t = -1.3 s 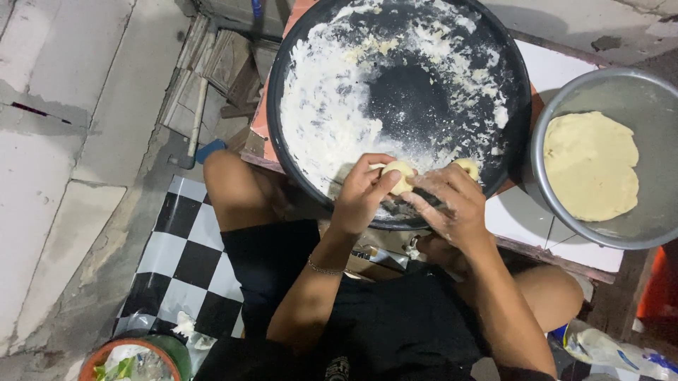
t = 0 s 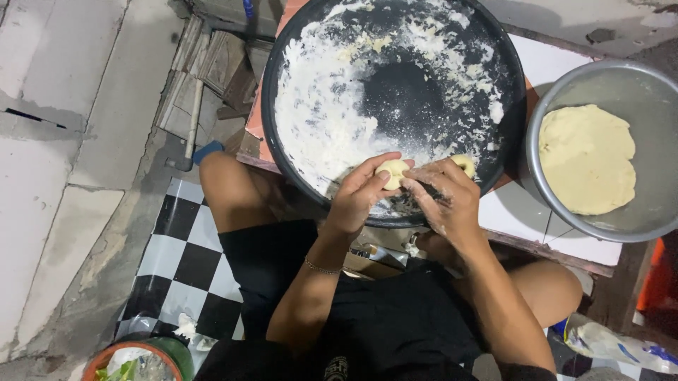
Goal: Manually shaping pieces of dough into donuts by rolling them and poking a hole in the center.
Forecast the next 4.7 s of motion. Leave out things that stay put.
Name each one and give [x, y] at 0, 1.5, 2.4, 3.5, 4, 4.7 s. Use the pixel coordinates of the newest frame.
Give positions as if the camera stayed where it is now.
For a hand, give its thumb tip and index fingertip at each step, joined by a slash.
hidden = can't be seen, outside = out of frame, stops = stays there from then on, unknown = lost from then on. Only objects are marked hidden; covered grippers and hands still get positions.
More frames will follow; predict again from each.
left hand: [387, 171]/[397, 151] [375, 165]/[400, 153] [384, 168]/[406, 153] [379, 169]/[404, 161] [384, 171]/[410, 165] [381, 171]/[411, 166]

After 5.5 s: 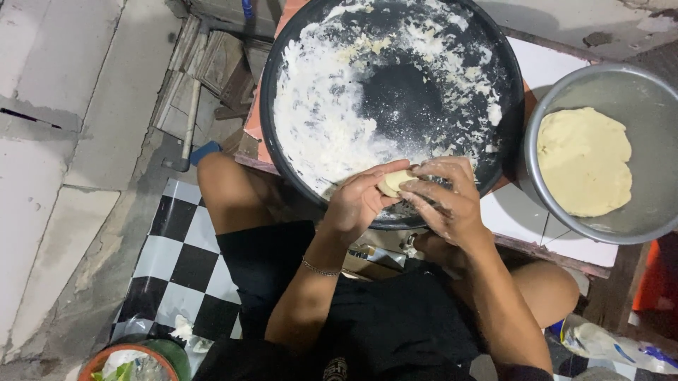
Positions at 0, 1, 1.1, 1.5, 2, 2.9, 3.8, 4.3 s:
small pale dough ball: [396, 182] [400, 175] [401, 174] [403, 177] [408, 176] [399, 188] [388, 197] [390, 190]
left hand: [379, 172]/[407, 160] [391, 178]/[389, 140] [385, 177]/[384, 142] [387, 187]/[390, 145] [392, 181]/[404, 149] [404, 187]/[405, 162] [361, 157]/[408, 152] [336, 159]/[390, 136]
right hand: [404, 192]/[403, 187] [400, 186]/[398, 179] [399, 187]/[398, 179] [390, 189]/[392, 177] [403, 190]/[411, 157] [406, 190]/[418, 161] [381, 211]/[382, 180] [371, 198]/[381, 160]

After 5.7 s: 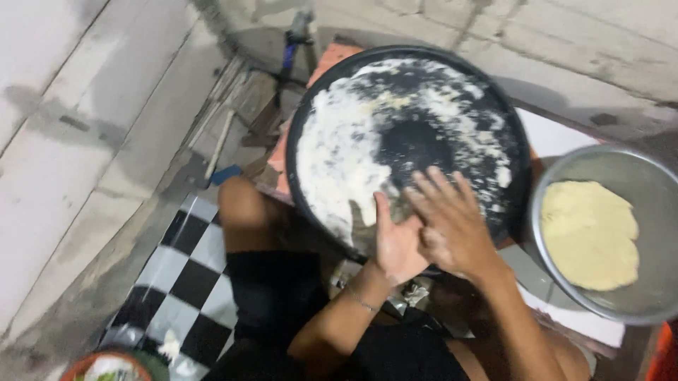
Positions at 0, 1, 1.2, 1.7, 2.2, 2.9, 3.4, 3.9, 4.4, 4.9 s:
left hand: [373, 199]/[432, 190] [424, 233]/[455, 204] [385, 205]/[439, 188] [392, 196]/[442, 188] [390, 183]/[452, 177] [382, 191]/[464, 181] [406, 197]/[469, 192] [389, 183]/[443, 176] [412, 196]/[469, 197] [388, 192]/[449, 189]
right hand: [419, 244]/[398, 198] [420, 256]/[412, 217] [412, 259]/[398, 218] [391, 262]/[383, 238] [424, 251]/[408, 208] [409, 249]/[395, 214] [410, 252]/[396, 215] [419, 252]/[400, 216] [393, 266]/[383, 234] [433, 251]/[416, 208]

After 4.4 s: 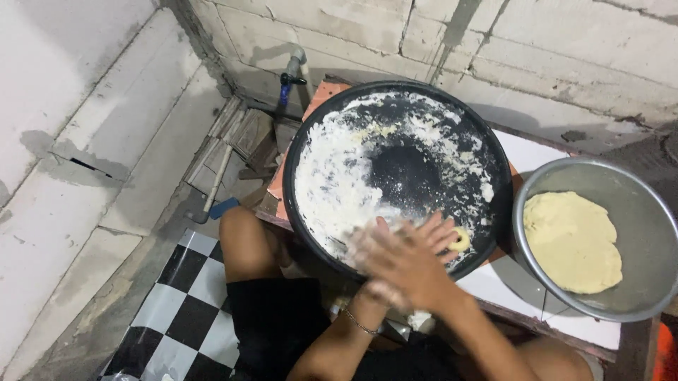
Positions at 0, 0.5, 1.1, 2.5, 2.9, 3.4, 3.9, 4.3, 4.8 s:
left hand: [376, 214]/[427, 207] [357, 215]/[409, 203] [354, 212]/[420, 201] [359, 210]/[417, 199] [356, 210]/[413, 195] [349, 214]/[394, 196] [361, 212]/[421, 205] [352, 210]/[422, 203] [374, 217]/[423, 203]
right hand: [368, 282]/[354, 253] [400, 261]/[379, 224] [381, 274]/[367, 242] [387, 267]/[366, 237] [384, 275]/[368, 246] [363, 285]/[354, 263] [397, 260]/[385, 224] [402, 261]/[389, 224] [379, 301]/[361, 271]

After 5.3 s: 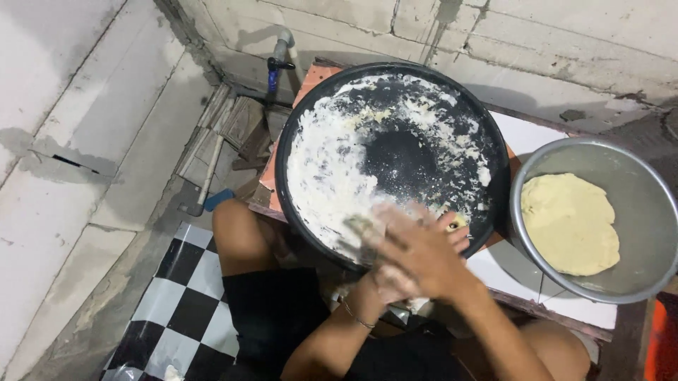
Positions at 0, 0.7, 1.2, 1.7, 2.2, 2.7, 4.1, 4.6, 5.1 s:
left hand: [375, 201]/[435, 194] [383, 232]/[415, 194] [359, 196]/[417, 187] [385, 209]/[422, 189] [352, 213]/[410, 188] [368, 234]/[397, 194] [367, 198]/[393, 193] [359, 203]/[426, 192] [360, 196]/[414, 189]
right hand: [379, 272]/[357, 231] [375, 275]/[356, 244] [391, 247]/[370, 214] [377, 266]/[358, 237] [387, 257]/[372, 224] [372, 266]/[360, 236] [382, 257]/[364, 229] [370, 269]/[355, 241] [388, 253]/[369, 218]

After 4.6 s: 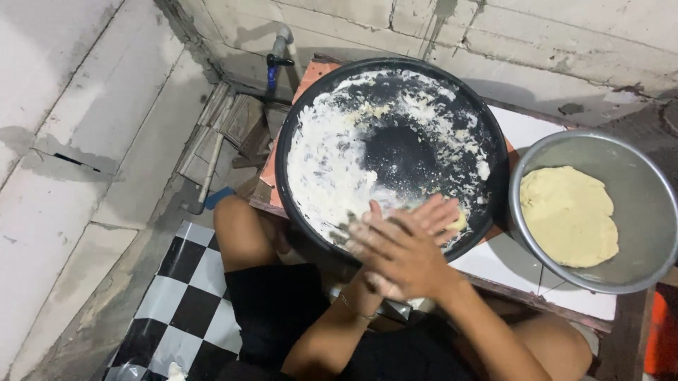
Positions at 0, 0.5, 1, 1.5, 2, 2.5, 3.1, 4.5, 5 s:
left hand: [359, 202]/[425, 191] [360, 195]/[413, 188] [377, 189]/[420, 175] [355, 197]/[417, 196] [369, 215]/[420, 194] [368, 202]/[414, 206] [358, 192]/[432, 196] [400, 214]/[371, 218] [366, 191]/[424, 174]
right hand: [370, 266]/[355, 239] [387, 251]/[369, 217] [378, 259]/[362, 227] [391, 254]/[378, 219] [365, 278]/[349, 252] [387, 254]/[378, 224] [397, 259]/[386, 222] [385, 250]/[364, 224] [375, 234]/[375, 221]

